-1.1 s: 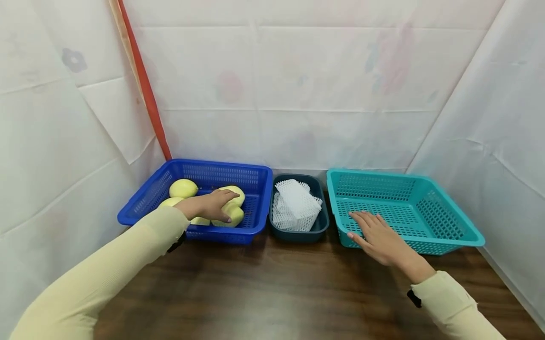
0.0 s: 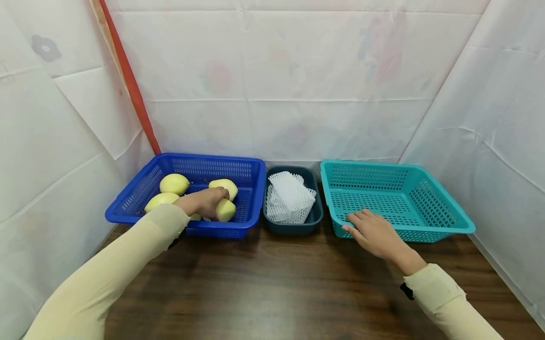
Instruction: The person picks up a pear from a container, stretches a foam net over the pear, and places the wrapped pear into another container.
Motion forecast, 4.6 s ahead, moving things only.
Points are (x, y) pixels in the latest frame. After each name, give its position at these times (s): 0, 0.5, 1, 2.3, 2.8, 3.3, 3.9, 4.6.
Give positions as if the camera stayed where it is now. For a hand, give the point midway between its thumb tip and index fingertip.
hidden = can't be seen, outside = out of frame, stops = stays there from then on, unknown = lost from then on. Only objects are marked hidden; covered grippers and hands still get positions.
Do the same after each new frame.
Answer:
yellow pear: (224, 210) (223, 208) (226, 196) (287, 203) (292, 216) (289, 239) (287, 249) (288, 251)
left hand: (215, 212) (214, 209) (218, 197) (279, 203) (285, 216) (283, 241) (279, 252) (278, 252)
right hand: (339, 228) (338, 228) (338, 224) (285, 203) (289, 216) (284, 240) (283, 251) (292, 227)

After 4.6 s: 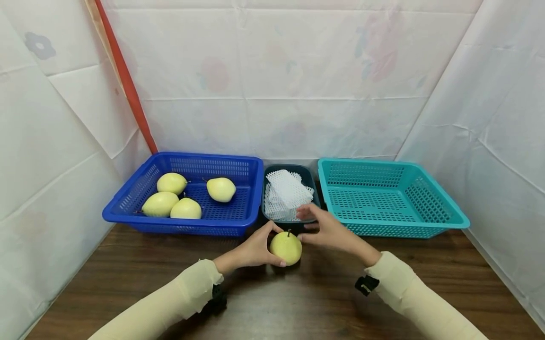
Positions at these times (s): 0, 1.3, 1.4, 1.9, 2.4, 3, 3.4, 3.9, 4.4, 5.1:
white foam net sleeve: (290, 189) (287, 186) (286, 183) (297, 167) (316, 183) (308, 206) (302, 209) (296, 208) (296, 225) (290, 221)
left hand: (277, 249) (277, 250) (277, 250) (278, 248) (277, 233) (273, 206) (274, 202) (274, 196) (278, 205) (269, 210)
right hand: (290, 224) (286, 177) (287, 172) (305, 157) (328, 173) (319, 198) (311, 204) (312, 188) (289, 211) (292, 215)

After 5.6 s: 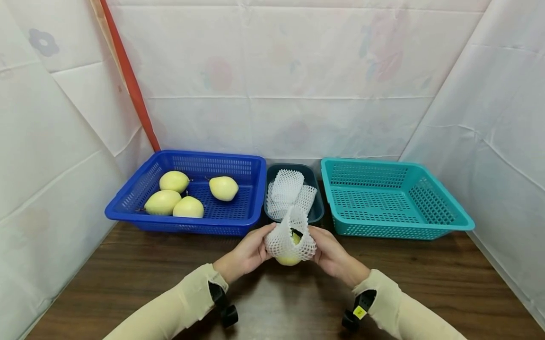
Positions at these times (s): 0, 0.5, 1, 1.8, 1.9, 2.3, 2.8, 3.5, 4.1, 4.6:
yellow pear: (289, 248) (289, 248) (289, 248) (289, 250) (288, 249) (289, 245) (292, 238) (292, 233) (297, 232) (318, 198)
white foam net sleeve: (290, 237) (289, 239) (290, 241) (288, 247) (288, 247) (288, 242) (291, 236) (291, 232) (296, 231) (317, 198)
left hand: (272, 226) (270, 227) (270, 231) (268, 239) (269, 237) (271, 233) (282, 231) (281, 230) (287, 228) (286, 235)
right hand: (292, 228) (292, 232) (290, 235) (294, 240) (293, 239) (290, 234) (289, 227) (295, 220) (288, 230) (310, 198)

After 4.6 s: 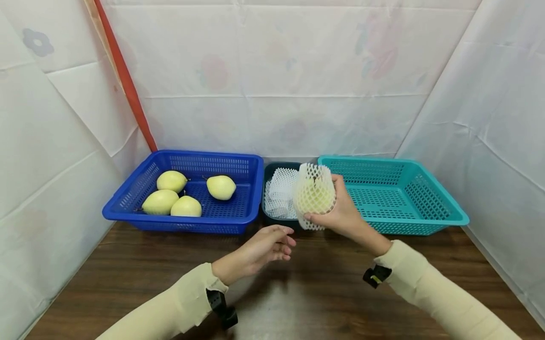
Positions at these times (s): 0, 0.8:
yellow pear: (314, 195) (344, 163)
white foam net sleeve: (314, 195) (342, 163)
left hand: (284, 233) (199, 183)
right hand: (307, 196) (340, 165)

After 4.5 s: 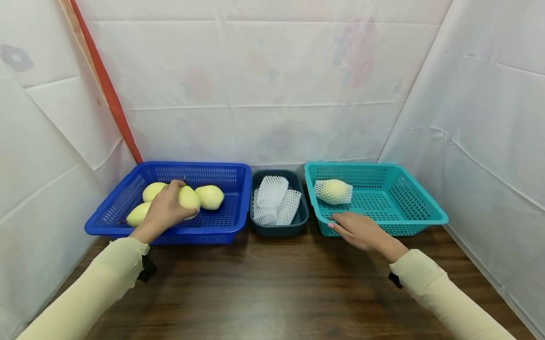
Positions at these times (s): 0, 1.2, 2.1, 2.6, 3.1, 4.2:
yellow pear: (185, 202) (253, 205) (278, 225) (277, 238) (276, 250) (277, 257)
left hand: (182, 198) (251, 208) (271, 224) (272, 239) (271, 252) (271, 258)
right hand: (322, 226) (287, 203) (275, 221) (273, 237) (271, 250) (281, 233)

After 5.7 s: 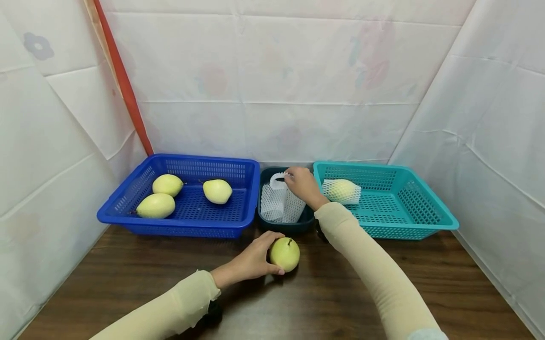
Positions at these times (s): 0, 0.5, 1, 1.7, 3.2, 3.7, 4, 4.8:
white foam net sleeve: (279, 186) (286, 171) (295, 183) (296, 202) (295, 223) (288, 214) (289, 220) (287, 247)
left hand: (278, 255) (278, 256) (278, 255) (264, 210) (275, 204) (268, 203) (265, 211) (268, 235)
right hand: (277, 176) (293, 168) (306, 177) (309, 193) unknown

